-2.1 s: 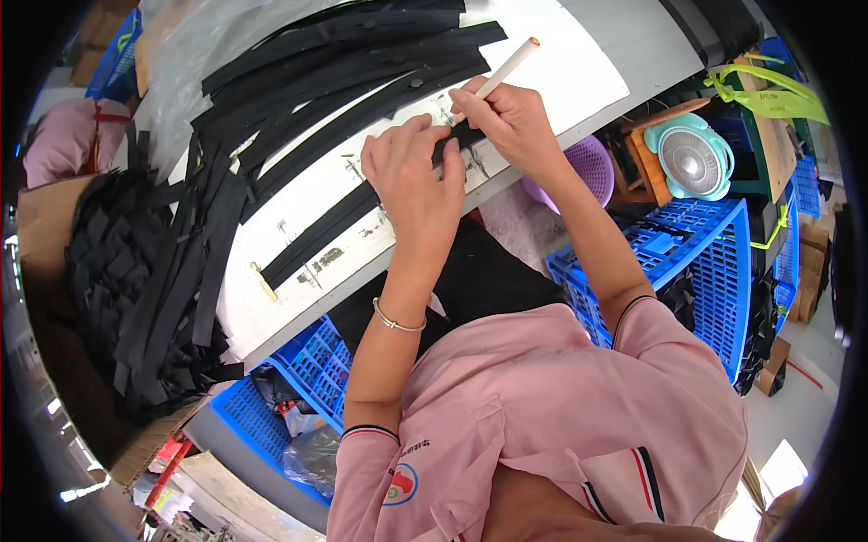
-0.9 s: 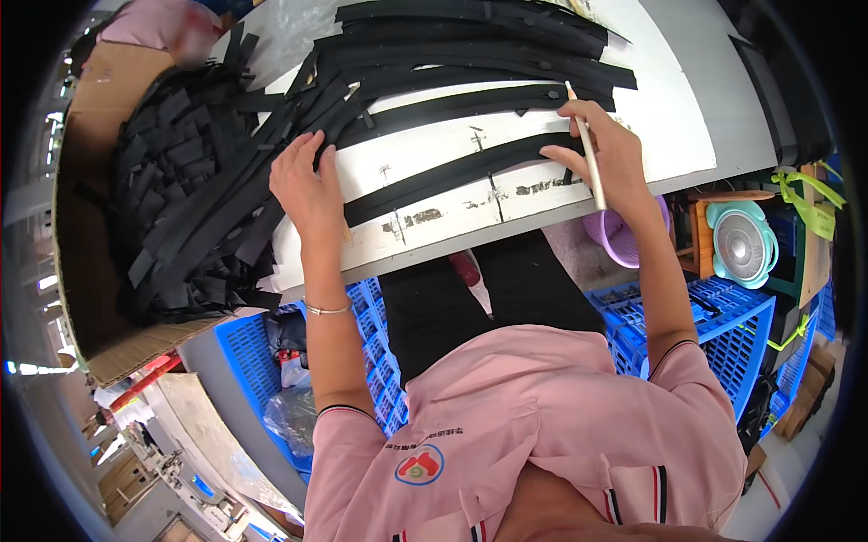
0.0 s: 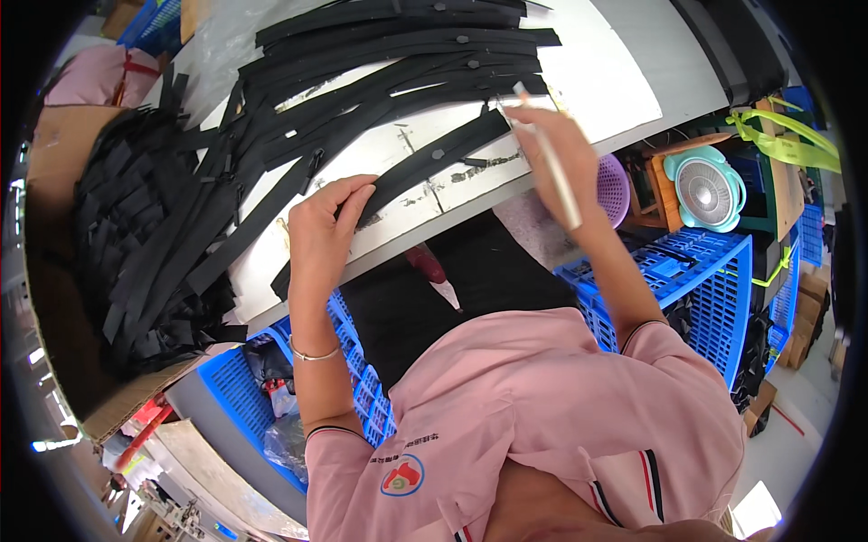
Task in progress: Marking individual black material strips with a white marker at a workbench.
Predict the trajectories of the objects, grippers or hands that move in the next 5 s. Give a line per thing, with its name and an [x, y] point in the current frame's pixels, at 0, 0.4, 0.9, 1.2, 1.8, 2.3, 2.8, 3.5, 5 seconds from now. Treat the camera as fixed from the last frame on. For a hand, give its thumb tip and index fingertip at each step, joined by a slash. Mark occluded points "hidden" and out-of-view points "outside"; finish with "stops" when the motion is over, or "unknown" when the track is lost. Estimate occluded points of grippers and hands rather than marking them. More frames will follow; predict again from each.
white marker pencil: [549, 156] [566, 160] [581, 156] [523, 142] [383, 165] [382, 174] [477, 124] [480, 124] [564, 201]
black zipper strip: [393, 183] [419, 164] [422, 167] [411, 172] [416, 171] [418, 172] [415, 171] [416, 172] [425, 165]
left hand: [367, 192]/[366, 182] [356, 205]/[347, 183] [374, 245]/[334, 219] [376, 244]/[336, 219] [379, 243]/[338, 216] [380, 243]/[339, 218] [378, 245]/[338, 219] [435, 225]/[401, 189] [411, 227]/[388, 192]
right hand: [512, 132]/[517, 112] [540, 157]/[545, 130] [560, 139]/[558, 123] [477, 133]/[462, 120] [342, 187]/[345, 190] [345, 199]/[352, 207] [433, 129]/[425, 142] [432, 135]/[433, 148] [537, 171]/[537, 143]

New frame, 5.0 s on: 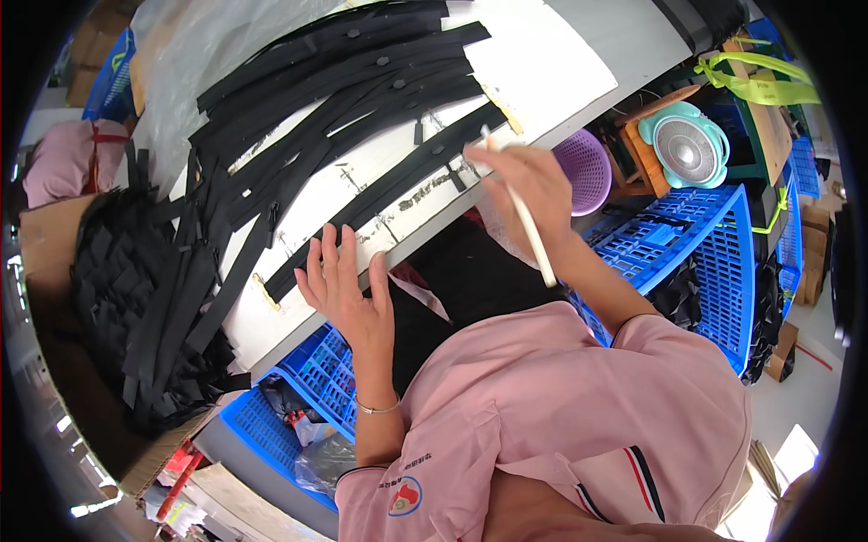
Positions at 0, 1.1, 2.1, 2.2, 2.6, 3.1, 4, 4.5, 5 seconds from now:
white marker pencil: [519, 206] [538, 143] [499, 103] [496, 102] [474, 135] [393, 61] [467, 154] [480, 156] [511, 141]
black zipper strip: [380, 194] [369, 207] [368, 210] [365, 211] [362, 209] [308, 135] [305, 113] stops
black zipper strip: hidden hidden hidden hidden hidden [224, 303] [361, 205] [363, 191] [361, 181]
left hand: [379, 257]/[348, 229] [447, 157]/[442, 150] [448, 154]/[441, 148] [444, 154]/[437, 147] [291, 232]/[270, 211] [233, 238]/[230, 232] [349, 188]/[339, 166] [345, 226]/[316, 198] [357, 244]/[308, 228]
right hand: [486, 180]/[478, 153] [496, 113]/[491, 93] [458, 125]/[461, 131] [458, 127]/[461, 133] [437, 139]/[427, 111] [372, 87]/[355, 40] [437, 150]/[427, 130] [462, 134]/[458, 116] [487, 121]/[483, 95]

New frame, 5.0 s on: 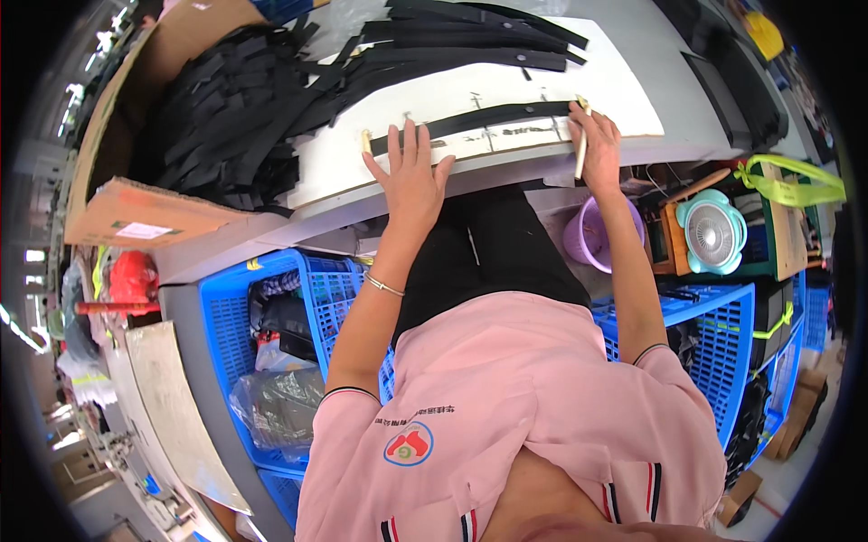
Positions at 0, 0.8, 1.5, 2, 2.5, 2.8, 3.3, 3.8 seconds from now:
white marker pencil: [582, 144] [521, 102] [453, 117] [451, 122] [530, 99] [520, 102] stops
black zipper strip: [475, 119] [472, 128] [476, 128] [479, 130] [477, 137] [477, 138] [475, 128] [476, 130]
left hand: [449, 160]/[420, 130] [421, 176]/[402, 148] [426, 176]/[406, 149] [426, 176]/[406, 150] [419, 178]/[400, 151] [416, 178]/[400, 150] [477, 139]/[472, 129] [476, 139]/[472, 131]
right hand: [570, 124]/[574, 106] [489, 93]/[476, 89] [419, 124]/[413, 125] [416, 135]/[417, 140] [494, 100]/[490, 108] [484, 103]/[485, 113] [484, 104]/[486, 112] [485, 109]/[487, 121]

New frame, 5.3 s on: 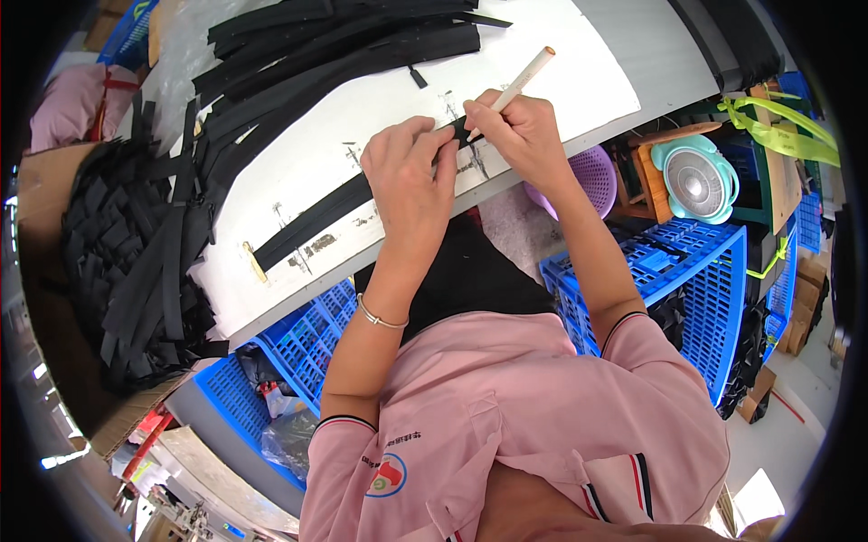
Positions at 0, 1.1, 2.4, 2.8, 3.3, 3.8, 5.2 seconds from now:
white marker pencil: [511, 92] [464, 90] [543, 168] [387, 188] [336, 190] [331, 198] [424, 139]
black zipper strip: [364, 188] [331, 137] [353, 125] stops
black zipper strip: hidden [175, 188] [373, 187] [355, 197] [361, 199] [366, 194] [369, 189]
left hand: [451, 146]/[447, 134] [176, 182]/[167, 175] [344, 263]/[298, 240] [341, 262]/[297, 242] [345, 261]/[298, 241] [346, 260]/[299, 238] [407, 233]/[371, 201]
right hand: [469, 106]/[467, 123] [429, 87]/[431, 58] [521, 135]/[511, 114] [333, 199]/[325, 196] [299, 212]/[302, 212] [300, 229]/[307, 228] [379, 161]/[382, 173]

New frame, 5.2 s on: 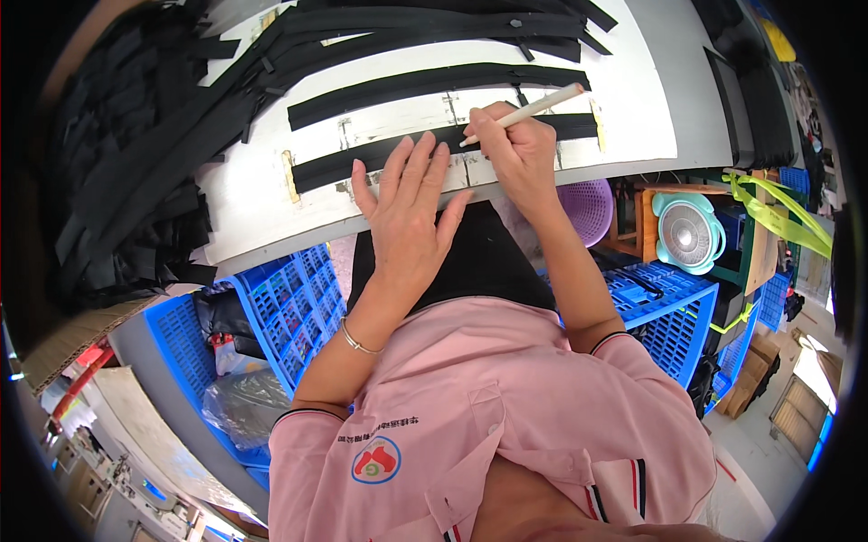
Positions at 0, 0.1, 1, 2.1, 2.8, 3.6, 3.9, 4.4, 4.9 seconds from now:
white marker pencil: [522, 114] [519, 114] [612, 111] [593, 112] [554, 119] [559, 78] [589, 107] [592, 180] [606, 181]
black zipper strip: [438, 79] [438, 79] [438, 79] [438, 79] [438, 79] [420, 46] [432, 50] stops
black zipper strip: [448, 140] [450, 140] [464, 139] [449, 139] [435, 124] [419, 68] [433, 67] stops
black zipper strip: hidden hidden hidden hidden [216, 95] [216, 101] [349, 146] [443, 133] [448, 130]
left hand: [464, 196]/[443, 152] [465, 195]/[443, 152] [502, 168]/[496, 137] [534, 135]/[533, 122] [238, 72]/[228, 64] [258, 48]/[251, 43] [432, 130]/[434, 113] [431, 146]/[438, 128] [394, 207]/[347, 161]
right hand: [474, 116]/[465, 129] [473, 120]/[468, 136] [577, 97]/[564, 108] [558, 110]/[552, 122] [517, 120]/[544, 85] [527, 71]/[551, 46] [564, 71]/[560, 63] [572, 153]/[581, 126] [591, 147]/[593, 126]

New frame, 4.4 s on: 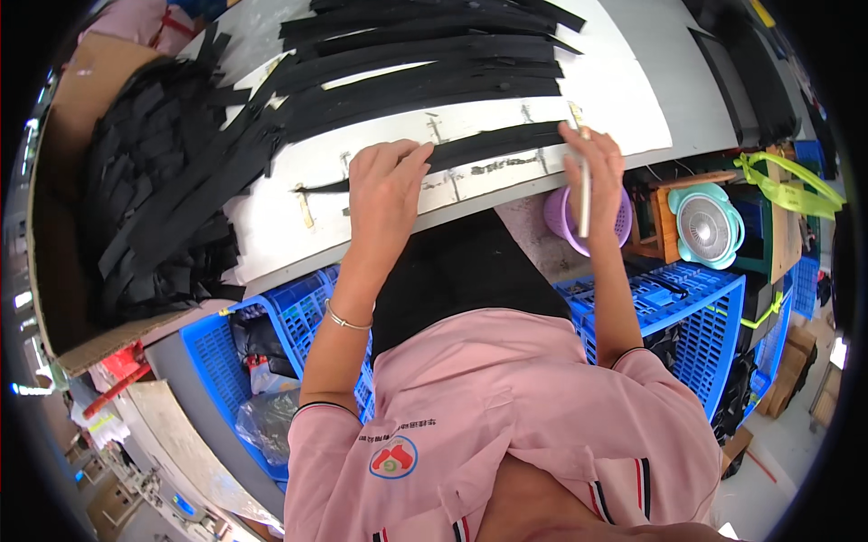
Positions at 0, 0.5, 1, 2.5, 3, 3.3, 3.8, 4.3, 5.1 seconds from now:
white marker pencil: [585, 182] [599, 180] [586, 159] [440, 142] [505, 118] [499, 121] [494, 122] [590, 99] [584, 112]
left hand: [424, 169]/[429, 152] [399, 228]/[353, 190] [402, 235]/[356, 196] [402, 237]/[356, 199] [401, 239]/[352, 200] [459, 230]/[409, 171] [459, 215]/[424, 169] [449, 215]/[418, 170] [522, 147]/[519, 133]
right hand: [563, 158]/[566, 130] [581, 150]/[579, 128] [553, 128]/[549, 108] [396, 160]/[387, 170] [459, 121]/[452, 130] [453, 126]/[447, 132] [453, 134]/[452, 151] [561, 90]/[541, 103] [547, 106]/[534, 115]

